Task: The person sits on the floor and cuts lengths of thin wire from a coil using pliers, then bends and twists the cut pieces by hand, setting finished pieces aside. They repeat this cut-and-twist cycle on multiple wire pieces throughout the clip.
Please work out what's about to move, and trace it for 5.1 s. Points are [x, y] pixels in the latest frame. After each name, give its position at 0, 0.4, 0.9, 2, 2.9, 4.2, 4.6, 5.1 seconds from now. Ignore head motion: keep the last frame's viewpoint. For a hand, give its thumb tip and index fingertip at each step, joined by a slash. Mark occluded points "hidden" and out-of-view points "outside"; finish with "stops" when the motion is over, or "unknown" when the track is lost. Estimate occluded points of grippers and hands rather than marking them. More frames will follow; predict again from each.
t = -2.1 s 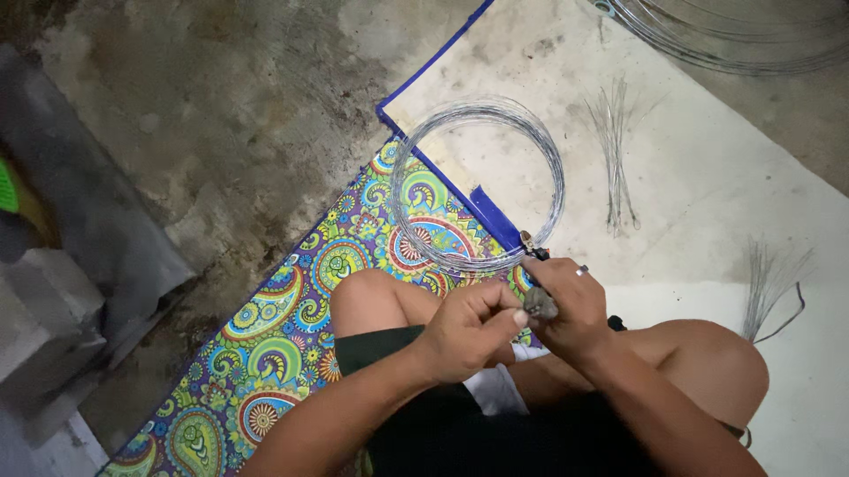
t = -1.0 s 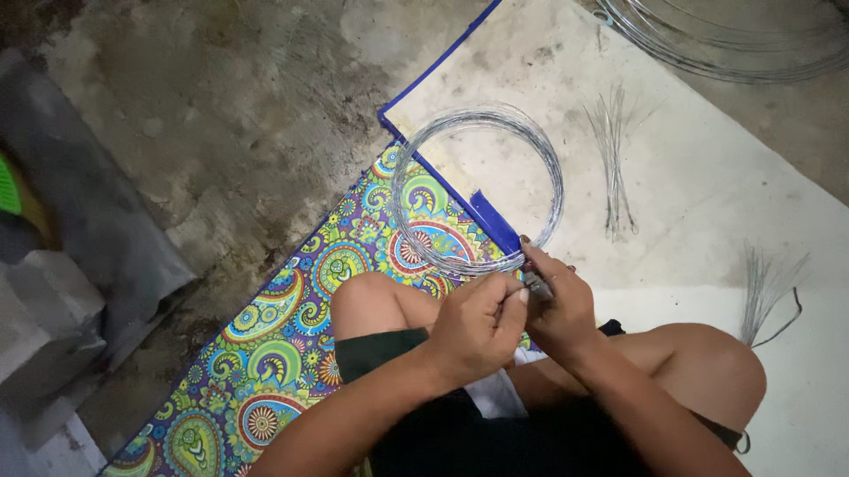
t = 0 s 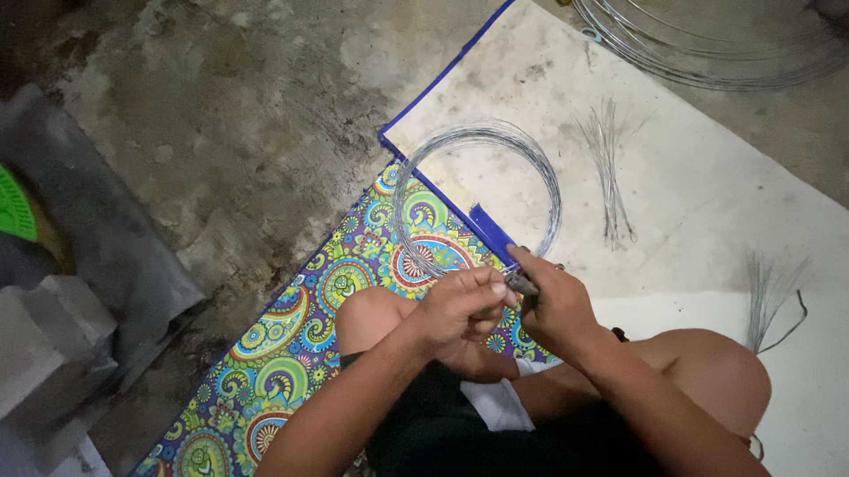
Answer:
gray metal pliers: [523, 285] [566, 267] [584, 265] [565, 252] [573, 281] [563, 251] [500, 309] [508, 326]
thin wire piece: [504, 282] [512, 271] [528, 266] [518, 262] [512, 273] [485, 237] [389, 152] [464, 210]
left hand: [500, 287]/[506, 302] [503, 285]/[513, 278] [524, 276]/[526, 274] [511, 268]/[512, 270] [516, 281]/[511, 279] [479, 229]/[476, 232] [391, 156]/[392, 164] [450, 168]/[457, 174]
right hand: [529, 289]/[511, 248] [534, 277]/[523, 262] [544, 261]/[535, 264] [527, 257]/[524, 261] [524, 275]/[520, 273] [523, 251]/[516, 235] [483, 314]/[499, 300] [478, 238]/[465, 247]

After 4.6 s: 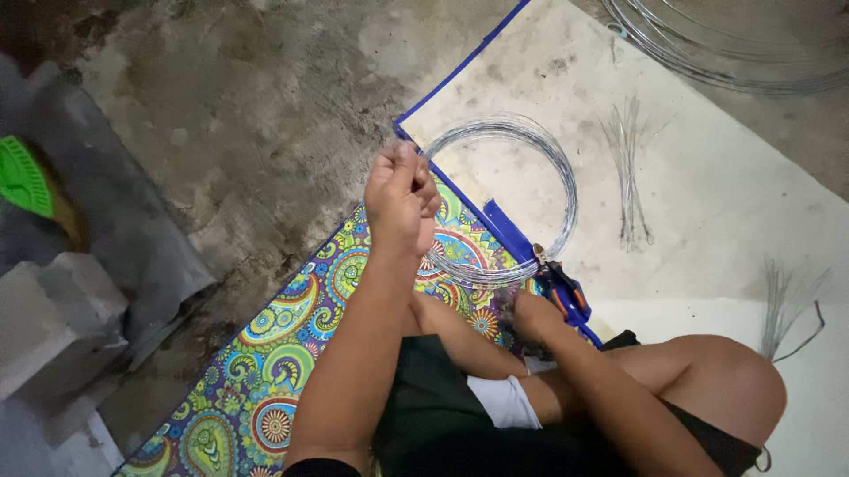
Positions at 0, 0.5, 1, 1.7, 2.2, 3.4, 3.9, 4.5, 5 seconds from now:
black and orange wire cutters: [558, 284] [558, 284] [558, 284] [558, 284] [553, 277] [499, 310] stops
thin wire piece: [406, 143] [478, 205] [435, 208] [457, 216] [423, 174] [433, 143] [436, 143] [445, 146] [457, 146]
left hand: [407, 147]/[408, 155] [466, 161]/[473, 168] [396, 117]/[413, 122] [448, 198]/[458, 203] [426, 181]/[440, 184] [438, 156]/[453, 159] [441, 157]/[456, 161] [447, 158]/[461, 164] [458, 163]/[473, 171]
right hand: [490, 311]/[507, 297] [491, 234]/[477, 242] [489, 307]/[481, 316] [497, 278]/[478, 279] [532, 294]/[568, 266] [498, 349]/[488, 325] [504, 351]/[488, 330] [508, 354]/[490, 333] [506, 345]/[493, 332]

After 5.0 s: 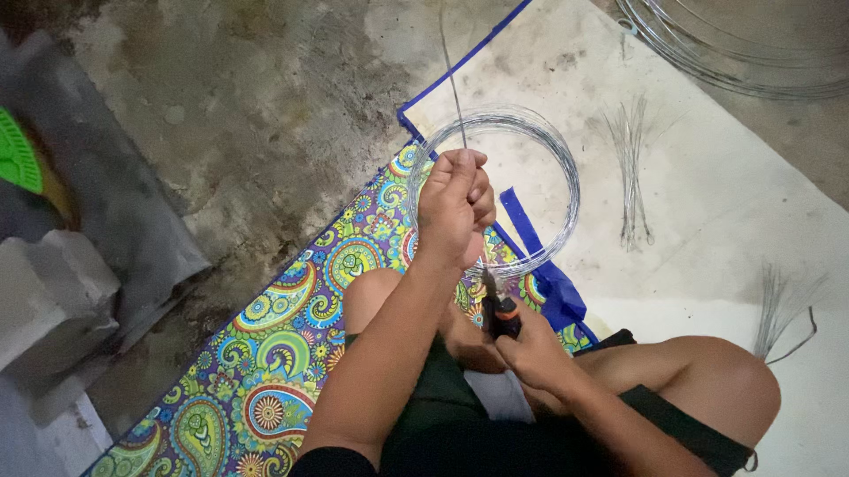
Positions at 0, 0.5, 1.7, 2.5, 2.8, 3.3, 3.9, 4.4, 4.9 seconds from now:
black and orange wire cutters: [499, 307] [545, 291] [557, 307] stops
thin wire piece: [463, 138] [477, 152] [491, 294] [512, 286] [512, 272] [506, 283] [470, 282] [463, 274] [456, 262]
left hand: [464, 155]/[479, 164] [469, 169]/[478, 182] [436, 298]/[429, 299] [447, 256]/[465, 232] [506, 266]/[520, 258] [502, 278]/[510, 281] [443, 207]/[449, 208] [436, 190]/[439, 190] [420, 192]/[426, 196]
right hand: [502, 339]/[490, 326] [546, 297]/[555, 280] [574, 318]/[542, 290] [549, 311]/[537, 296] [525, 277]/[510, 277] [516, 306]/[502, 290] [504, 344]/[494, 348] [492, 353]/[479, 352] [488, 334]/[477, 339]

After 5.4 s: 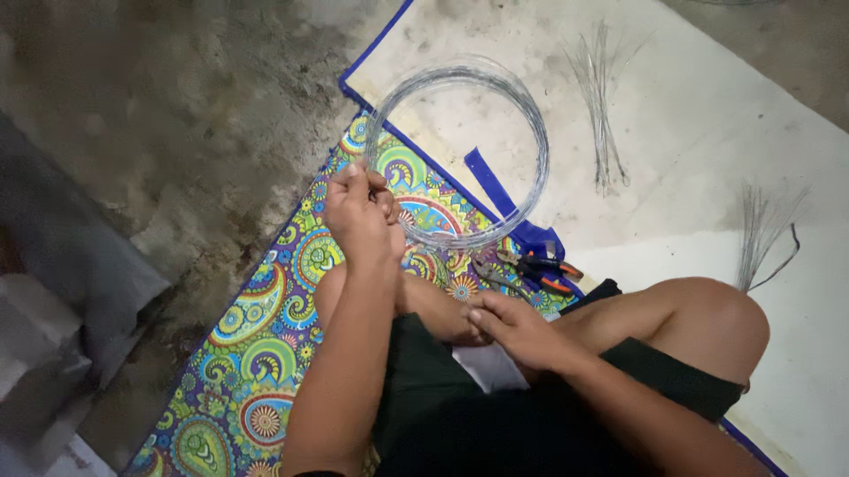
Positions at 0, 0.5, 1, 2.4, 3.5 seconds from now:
thin wire piece: [418, 254] [628, 114] [611, 129] hidden hidden
left hand: [355, 165]/[364, 166] [381, 216]/[385, 209] [352, 210]/[350, 207] [405, 168]/[398, 155] [371, 117]/[378, 117]
right hand: [469, 312]/[461, 319] [625, 134]/[616, 132] [502, 224]/[493, 212] [559, 184]/[568, 182] [540, 175]/[545, 174]

